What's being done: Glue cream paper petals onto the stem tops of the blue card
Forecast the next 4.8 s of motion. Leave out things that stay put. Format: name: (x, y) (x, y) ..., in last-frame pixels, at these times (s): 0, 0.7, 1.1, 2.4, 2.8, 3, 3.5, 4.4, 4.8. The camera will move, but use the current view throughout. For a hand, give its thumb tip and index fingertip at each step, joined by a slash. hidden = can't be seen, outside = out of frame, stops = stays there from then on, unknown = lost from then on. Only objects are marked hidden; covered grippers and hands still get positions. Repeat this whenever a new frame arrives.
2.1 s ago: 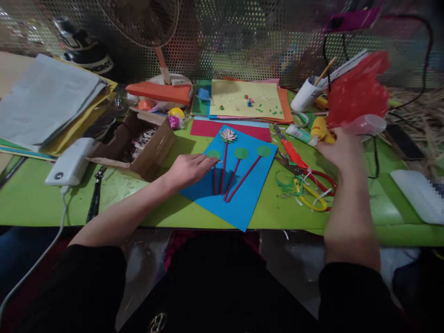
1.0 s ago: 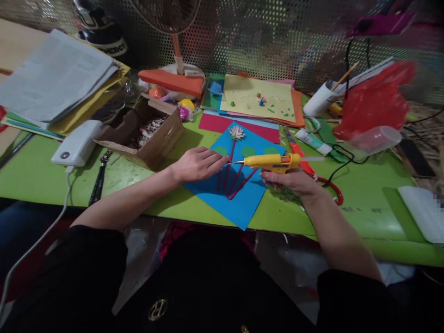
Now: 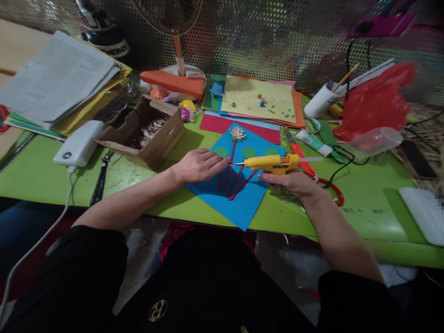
yellow hot glue gun: (276, 163) (276, 163) (277, 163) (275, 164) (274, 164) (273, 165) (320, 144) (318, 151) (316, 156)
small cream petal: (230, 164) (230, 164) (230, 164) (230, 164) (229, 164) (230, 163) (226, 154) (227, 141) (228, 132)
left hand: (222, 166)/(230, 163) (222, 167)/(229, 163) (221, 167)/(228, 164) (221, 168)/(228, 164) (222, 167)/(227, 164) (222, 166)/(228, 163) (221, 160)/(221, 157) (227, 144)/(226, 149) (228, 136)/(224, 139)
right hand: (257, 177)/(266, 179) (257, 177)/(262, 177) (257, 177)/(259, 175) (256, 177)/(262, 178) (256, 178)/(258, 177) (255, 179)/(255, 174) (300, 151)/(303, 146) (320, 161)/(326, 140) (322, 165)/(326, 144)

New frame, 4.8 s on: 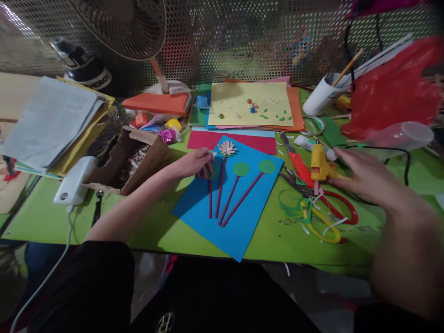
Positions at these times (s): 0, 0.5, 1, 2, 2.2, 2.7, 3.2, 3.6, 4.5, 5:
left hand: (215, 157)/(211, 161) (216, 151)/(212, 157) (218, 151)/(212, 157) (221, 152)/(216, 156) (222, 152)/(217, 156) (222, 152)/(217, 157) (223, 154)/(217, 158) (221, 154)/(217, 158) (220, 153)/(217, 158) (223, 151)/(217, 158)
right hand: (329, 176)/(332, 151) (249, 206)/(236, 190) (248, 207)/(240, 193) stops

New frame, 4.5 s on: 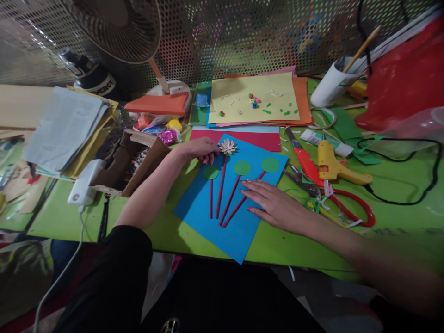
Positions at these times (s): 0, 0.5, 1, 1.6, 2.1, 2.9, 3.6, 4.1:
blue card with red flower stems: (230, 193) (230, 193) (230, 193) (230, 193) (230, 193) (226, 202) (219, 211) (210, 215)
left hand: (220, 152)/(217, 157) (223, 149)/(217, 157) (223, 151)/(216, 157) (221, 150)/(217, 157) (212, 157)/(210, 161) (199, 185)/(189, 191) (189, 183)/(182, 187) (142, 161)/(142, 165)
right hand: (249, 208)/(240, 193) (249, 208)/(240, 193) (249, 208)/(241, 193) (249, 208)/(241, 193) (253, 200)/(241, 187) (253, 157)/(255, 156) (260, 181)/(264, 178) (261, 184)/(269, 188)

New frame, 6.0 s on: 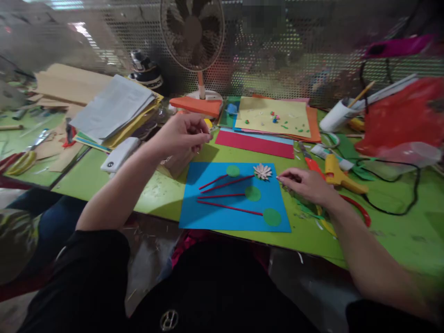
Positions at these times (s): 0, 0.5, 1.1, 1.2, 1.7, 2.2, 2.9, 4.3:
yellow hot glue gun: (336, 173) (336, 173) (336, 173) (336, 173) (336, 173) (335, 168) hidden (306, 175)
small cream petal: (210, 135) (281, 174) (277, 175) (277, 176) (272, 175) (269, 164) (255, 162) (256, 171)
left hand: (214, 139)/(210, 139) (276, 182)/(276, 181) (276, 184)/(269, 185) (276, 182)/(269, 190) (270, 179)/(267, 182) (270, 167)/(263, 172) (251, 165)/(250, 162) (249, 170)/(252, 167)
right hand: (278, 179)/(279, 181) (283, 172)/(277, 186) (281, 174)/(277, 180) (280, 177)/(275, 183) (311, 168)/(305, 163) (338, 182)/(339, 171) unknown

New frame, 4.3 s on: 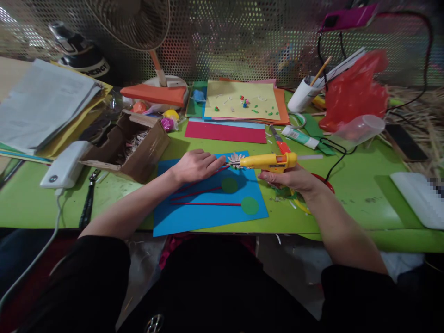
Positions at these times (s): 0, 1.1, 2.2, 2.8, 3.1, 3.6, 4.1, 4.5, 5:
yellow hot glue gun: (273, 162) (272, 162) (271, 164) (272, 164) (264, 167) (295, 145) (304, 140) stops
small cream petal: (227, 164) (227, 164) (226, 165) (226, 163) (225, 156) (221, 151) (221, 158) (222, 161) (226, 159)
left hand: (219, 165)/(222, 161) (218, 166)/(223, 162) (221, 167)/(222, 164) (222, 167)/(221, 163) (222, 161)/(223, 161) (223, 154)/(218, 159) (223, 161)/(216, 167) (223, 163)/(218, 168) (226, 160)/(221, 165)
right hand: (257, 177)/(264, 179) (256, 178)/(257, 176) (255, 180)/(256, 177) (255, 178)/(254, 177) (251, 180)/(252, 177) (296, 158)/(300, 149) (296, 150)/(307, 141) (298, 157)/(303, 147) (251, 184)/(247, 180)

